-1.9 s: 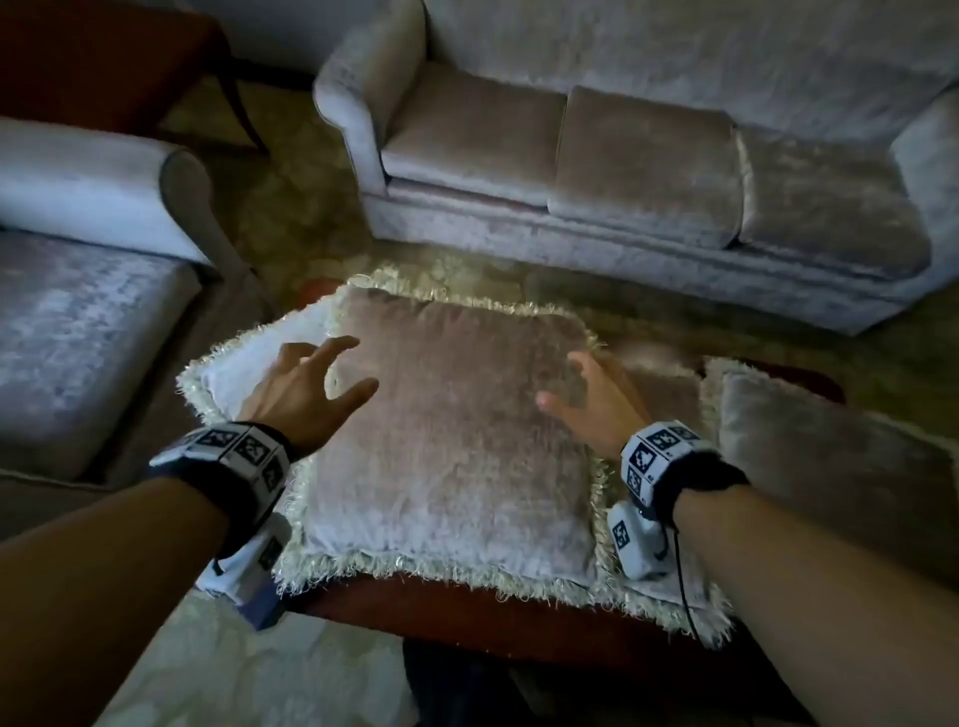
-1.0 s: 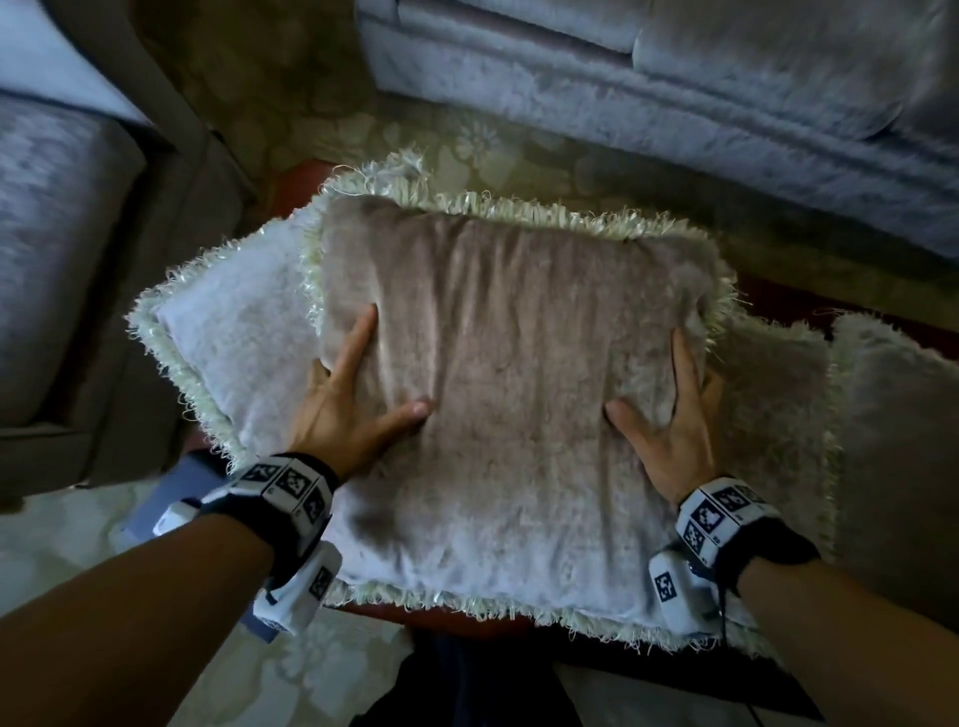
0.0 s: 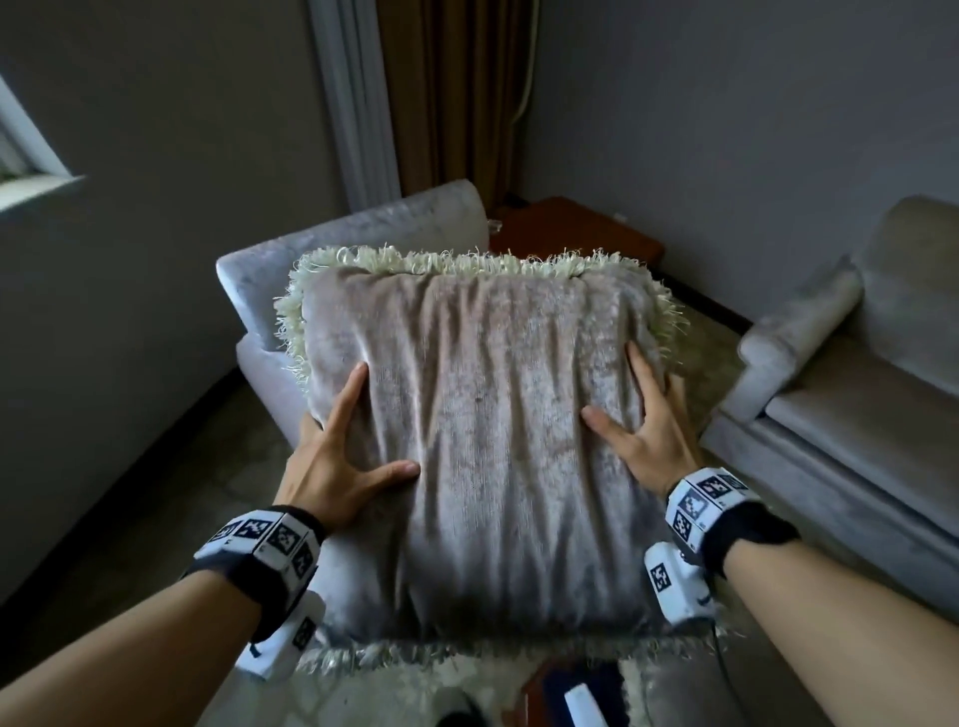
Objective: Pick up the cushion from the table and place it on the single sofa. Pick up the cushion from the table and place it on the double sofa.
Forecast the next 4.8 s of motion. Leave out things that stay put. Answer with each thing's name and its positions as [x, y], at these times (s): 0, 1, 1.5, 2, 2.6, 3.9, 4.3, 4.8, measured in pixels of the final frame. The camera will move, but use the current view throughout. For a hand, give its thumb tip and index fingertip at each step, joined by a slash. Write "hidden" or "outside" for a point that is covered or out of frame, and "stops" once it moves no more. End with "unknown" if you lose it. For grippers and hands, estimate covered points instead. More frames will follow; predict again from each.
taupe velvet fringed cushion: [487, 453] [404, 267] [423, 286] [420, 318] [418, 311] hidden hidden hidden
left hand: [420, 465]/[359, 360] [368, 286]/[321, 240] [415, 314]/[360, 292] [417, 347]/[371, 323] [418, 339]/[371, 316] [803, 292]/[817, 285] [930, 423]/[953, 429] [822, 572]/[838, 585]
right hand: [587, 409]/[634, 341] [458, 233]/[482, 202] [458, 263]/[462, 240] [456, 305]/[461, 283] [453, 302]/[458, 273] [874, 324]/[894, 335] outside [902, 707]/outside

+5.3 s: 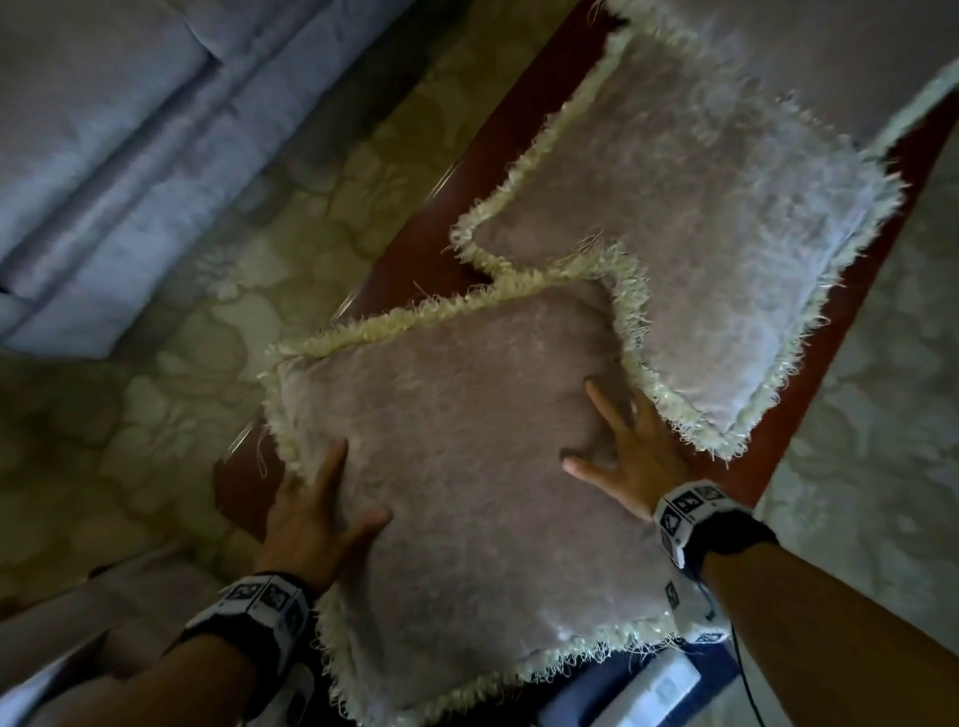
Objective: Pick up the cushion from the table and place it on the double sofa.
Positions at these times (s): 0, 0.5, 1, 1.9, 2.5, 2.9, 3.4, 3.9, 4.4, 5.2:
taupe velvet fringed cushion: [472, 487] [355, 475] hidden hidden outside outside outside outside hidden hidden
left hand: [391, 508]/[340, 437] [292, 488]/[228, 405] unknown
right hand: [559, 464]/[588, 380] [463, 449]/[509, 344] unknown

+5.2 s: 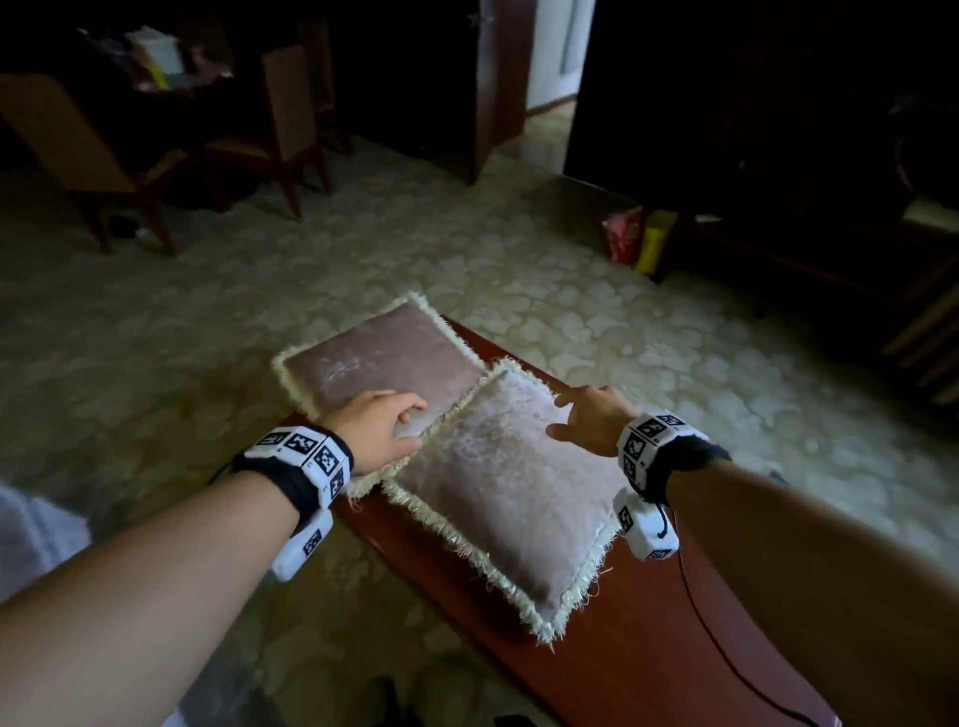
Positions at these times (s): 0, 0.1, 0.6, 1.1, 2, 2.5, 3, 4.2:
taupe velvet fringed cushion: [509, 487] [509, 487] [509, 487] [513, 487] [495, 432] [249, 351] outside outside
left hand: [422, 440]/[424, 408] [425, 424]/[431, 398] [489, 398]/[495, 386] [484, 437]/[485, 408] [445, 403]/[430, 361] [134, 368]/[49, 320] outside unknown
right hand: [542, 428]/[555, 406] [535, 424]/[551, 407] [573, 439]/[590, 437] [554, 477]/[599, 470] [530, 412]/[557, 391] [268, 302]/[288, 258] outside outside

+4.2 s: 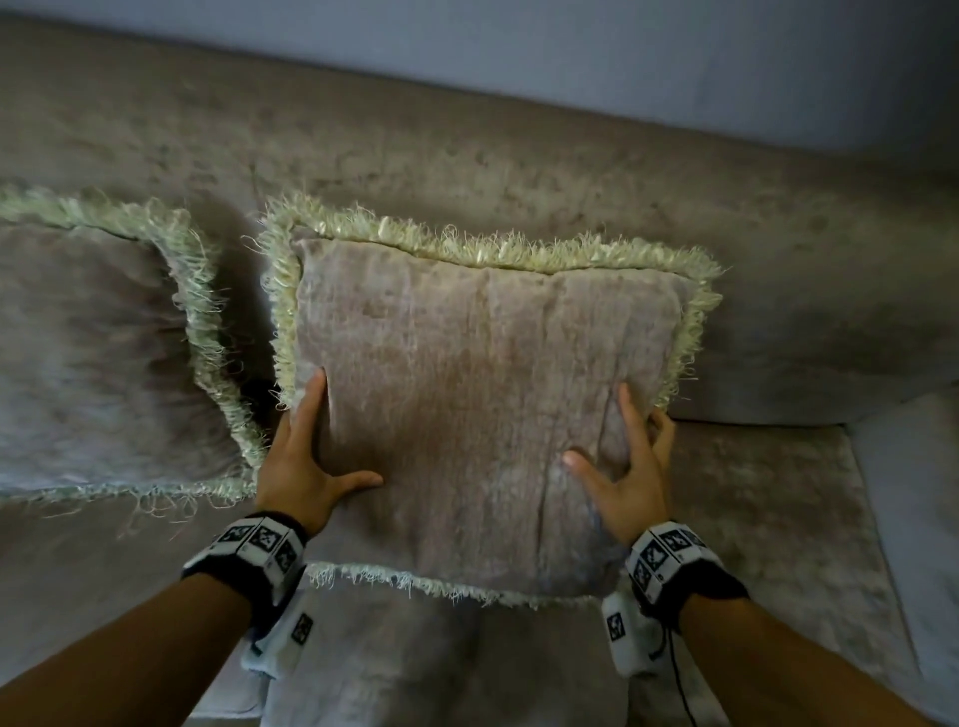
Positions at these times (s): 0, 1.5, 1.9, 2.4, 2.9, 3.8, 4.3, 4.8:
left hand: [380, 479]/[315, 370] outside unknown

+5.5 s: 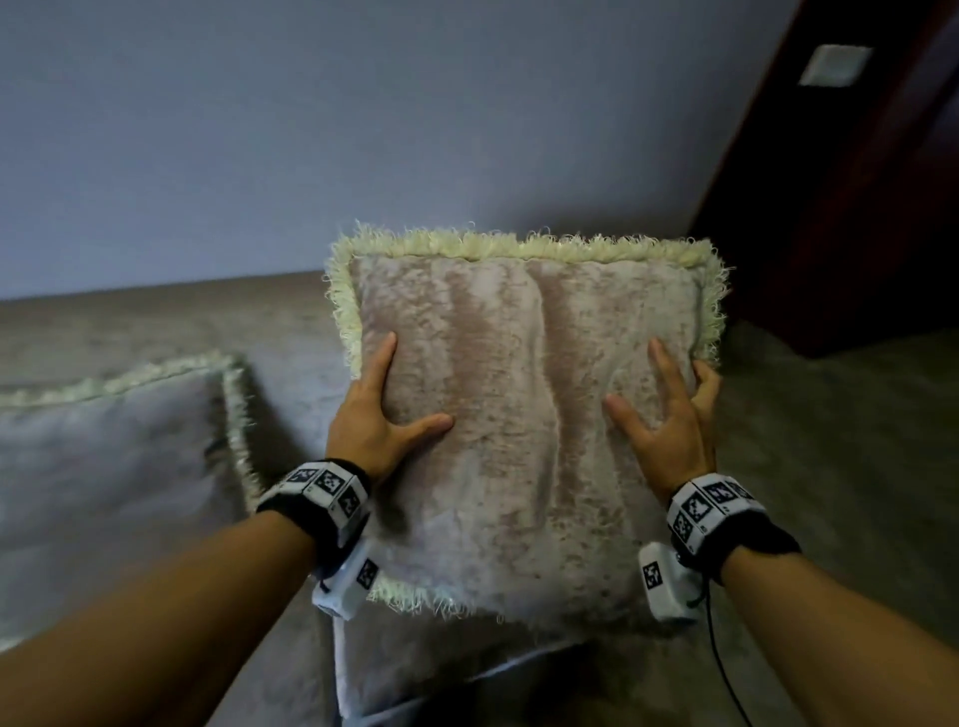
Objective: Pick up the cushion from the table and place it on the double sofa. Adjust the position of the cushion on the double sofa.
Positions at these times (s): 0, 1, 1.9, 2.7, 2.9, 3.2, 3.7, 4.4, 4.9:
taupe velvet fringed cushion: [524, 427] [412, 415] [412, 439] stops
left hand: [453, 418]/[391, 333] [375, 425]/[339, 386] [375, 415]/[353, 408] [485, 434]/[466, 407] [527, 460]/[505, 422] [557, 468]/[536, 420] [501, 492]/[486, 437] [411, 498]/[407, 431] [395, 424]/[384, 400]
right hand: [612, 399]/[652, 345] [448, 391]/[462, 351] [453, 399]/[466, 386] [532, 414]/[521, 388] [566, 426]/[552, 392] [601, 432]/[589, 395] [572, 461]/[560, 414] [514, 480]/[505, 423] [475, 416]/[478, 395]

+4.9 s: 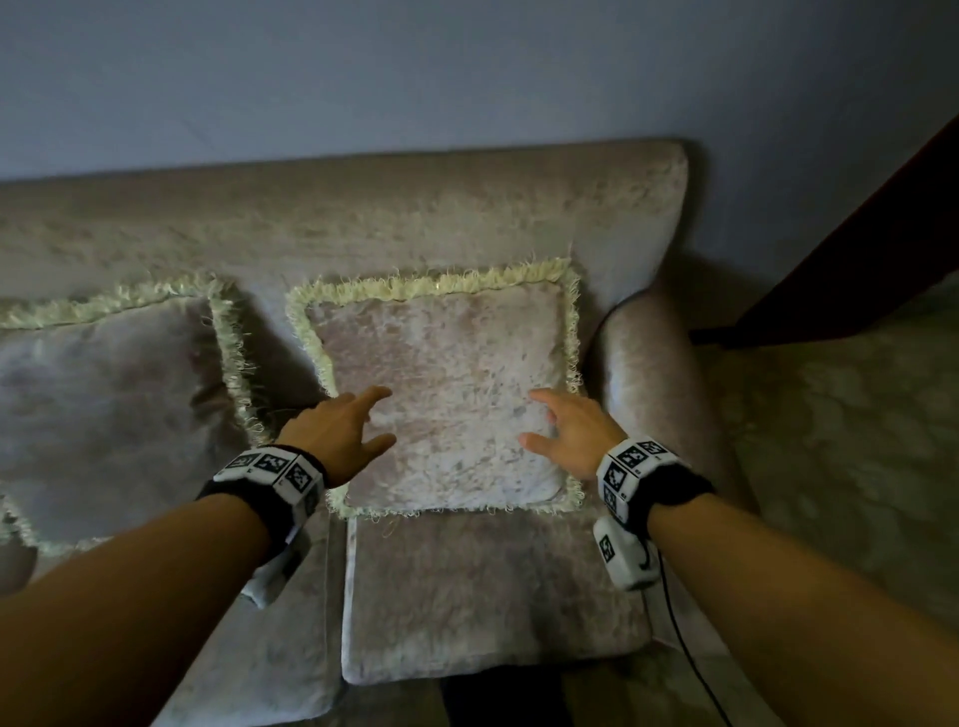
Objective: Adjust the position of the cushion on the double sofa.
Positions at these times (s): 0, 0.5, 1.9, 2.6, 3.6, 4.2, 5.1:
taupe velvet fringed cushion: [447, 393] [444, 381] [455, 333] [451, 356] stops
left hand: [398, 435]/[391, 389] [388, 421]/[368, 360] [455, 406]/[394, 394] [291, 440]/[271, 420] outside outside outside
right hand: [520, 435]/[532, 391] [512, 392]/[542, 343] [498, 333]/[503, 273] [417, 391]/[434, 353] outside outside [16, 440]/[77, 387]

